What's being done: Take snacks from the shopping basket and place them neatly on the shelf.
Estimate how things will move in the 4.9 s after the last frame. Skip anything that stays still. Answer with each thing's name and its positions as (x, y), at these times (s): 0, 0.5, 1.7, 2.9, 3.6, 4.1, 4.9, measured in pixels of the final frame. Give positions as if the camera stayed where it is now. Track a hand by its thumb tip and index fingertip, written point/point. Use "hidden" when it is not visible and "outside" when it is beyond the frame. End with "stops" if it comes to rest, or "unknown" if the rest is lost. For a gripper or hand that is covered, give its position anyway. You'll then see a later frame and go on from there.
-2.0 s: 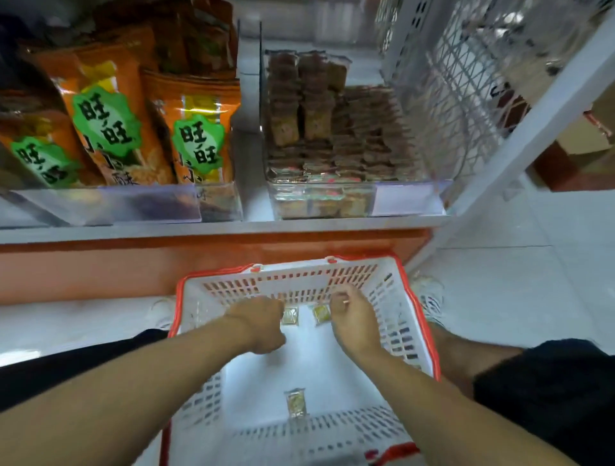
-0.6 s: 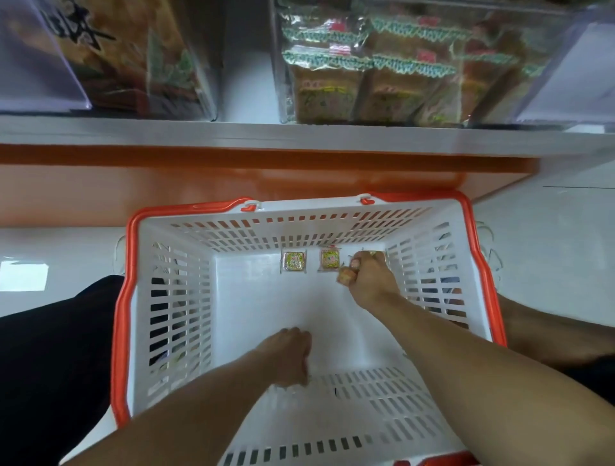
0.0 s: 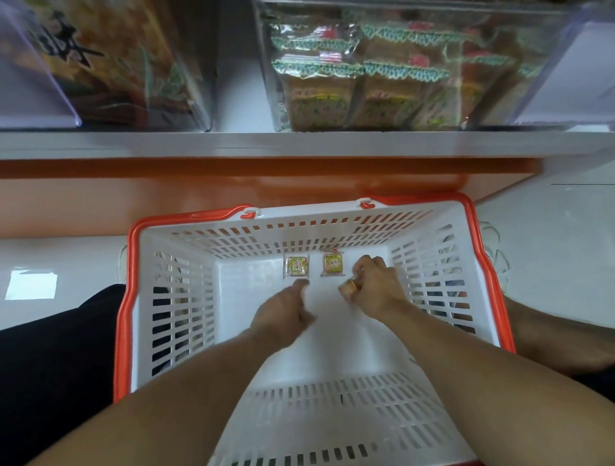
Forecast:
small wrapped biscuit packets: hidden (300, 286) (302, 332) hidden hidden hidden hidden
small wrapped biscuit packets: (349, 289) (330, 305) (323, 329) hidden hidden hidden hidden
left hand: (310, 314)/(309, 282) (290, 292)/(287, 268) (293, 321)/(302, 308) unknown
right hand: (349, 286)/(356, 269) (328, 310)/(327, 257) (320, 340)/(327, 316) unknown

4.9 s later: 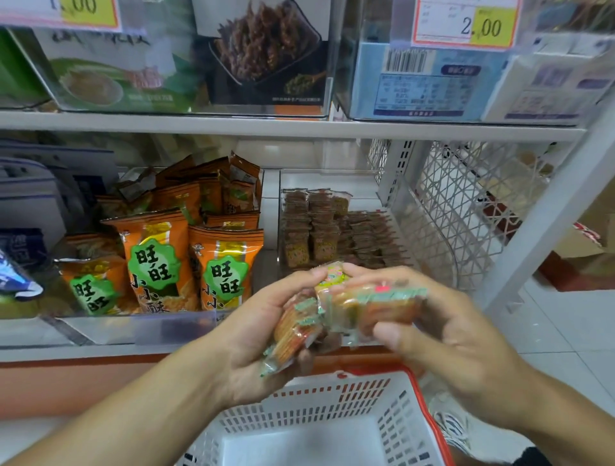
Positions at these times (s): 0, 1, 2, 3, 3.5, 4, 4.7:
small wrapped biscuit packets: (294, 331) (312, 336) (311, 386) (309, 357) stops
small wrapped biscuit packets: (375, 306) (380, 273) (364, 282) (339, 277) (355, 271) (346, 279) (370, 287)
left hand: (341, 274)/(360, 288) (343, 283)/(349, 277) (374, 348)/(381, 335) (347, 303)/(333, 281) (341, 280)/(358, 286) (340, 285)/(348, 291) (349, 297)/(356, 295)
right hand: (369, 326)/(341, 288) (391, 273)/(370, 264) (368, 277)/(343, 269) (353, 275)/(332, 275) (373, 257)/(352, 259) (362, 276)/(348, 255) (385, 292)/(354, 263)

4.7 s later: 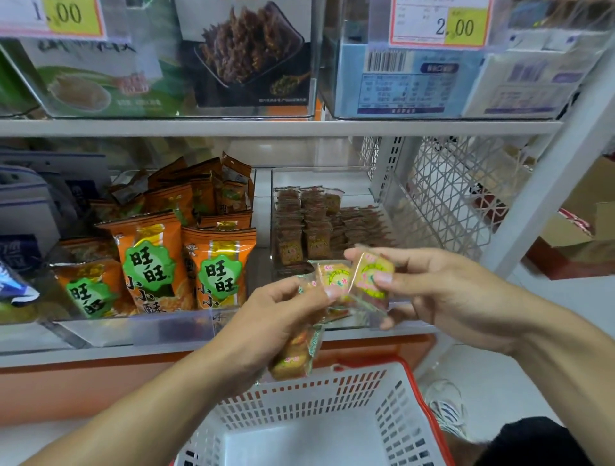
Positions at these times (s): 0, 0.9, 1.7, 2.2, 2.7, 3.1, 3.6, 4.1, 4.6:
small wrapped biscuit packets: (298, 348) (301, 316) (315, 290) (308, 285) (301, 265) (311, 262) (311, 262) (323, 265) (323, 288)
small wrapped biscuit packets: (357, 281) (357, 251) (334, 206) (329, 202) stops
left hand: (339, 291)/(346, 289) (317, 243)/(329, 271) (325, 229)/(337, 252) (302, 215)/(321, 249) (272, 220)/(302, 233) (289, 229)/(325, 247) (300, 242)/(317, 246) (306, 245)/(319, 251) (313, 242)/(324, 267)
right hand: (373, 285)/(344, 258) (369, 260)/(343, 247) (337, 211)/(332, 191) (332, 191)/(333, 172) (312, 266)/(313, 257) (335, 253)/(320, 249) (348, 261)/(340, 260) (334, 278)/(344, 227) (334, 303)/(312, 255)

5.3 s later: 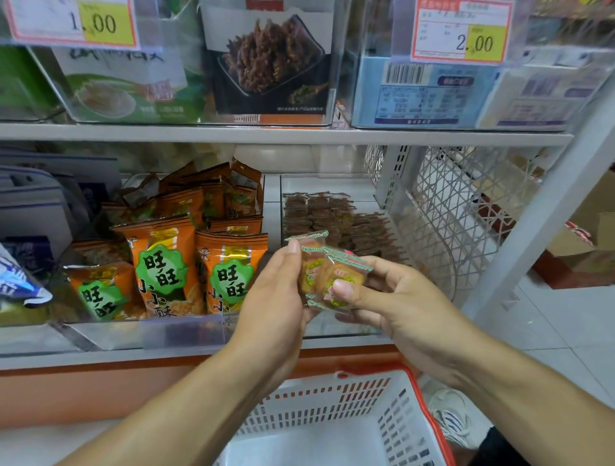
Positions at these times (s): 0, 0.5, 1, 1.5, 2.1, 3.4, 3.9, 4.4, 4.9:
small wrapped biscuit packets: (329, 276) (330, 267) (333, 273) (340, 325) (328, 310) (353, 238) (349, 247) stops
left hand: (293, 244)/(322, 242) (289, 231)/(317, 245) (319, 262)/(309, 235) (352, 289)/(362, 283) (306, 238)/(369, 279) (365, 318)/(341, 262) (370, 321)/(344, 269) (369, 322)/(342, 270) (372, 329)/(348, 278)
right hand: (336, 289)/(328, 269) (342, 280)/(338, 258) (336, 299)/(337, 268) (347, 364)/(327, 273) (327, 340)/(317, 264) (345, 252)/(349, 218) (357, 238)/(340, 211) (362, 238)/(346, 215) (331, 244)/(325, 217)

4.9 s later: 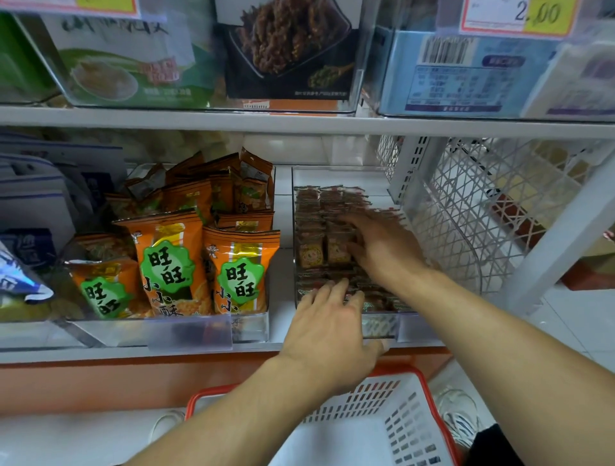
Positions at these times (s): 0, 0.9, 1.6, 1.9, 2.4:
left hand: (389, 335)/(363, 279) (386, 283)/(348, 253) (388, 283)/(349, 249) (389, 281)/(344, 252) (393, 285)/(357, 248)
right hand: (344, 242)/(339, 213) (352, 230)/(357, 219) (381, 239)/(360, 222) (384, 234)/(361, 223) (377, 239)/(367, 219)

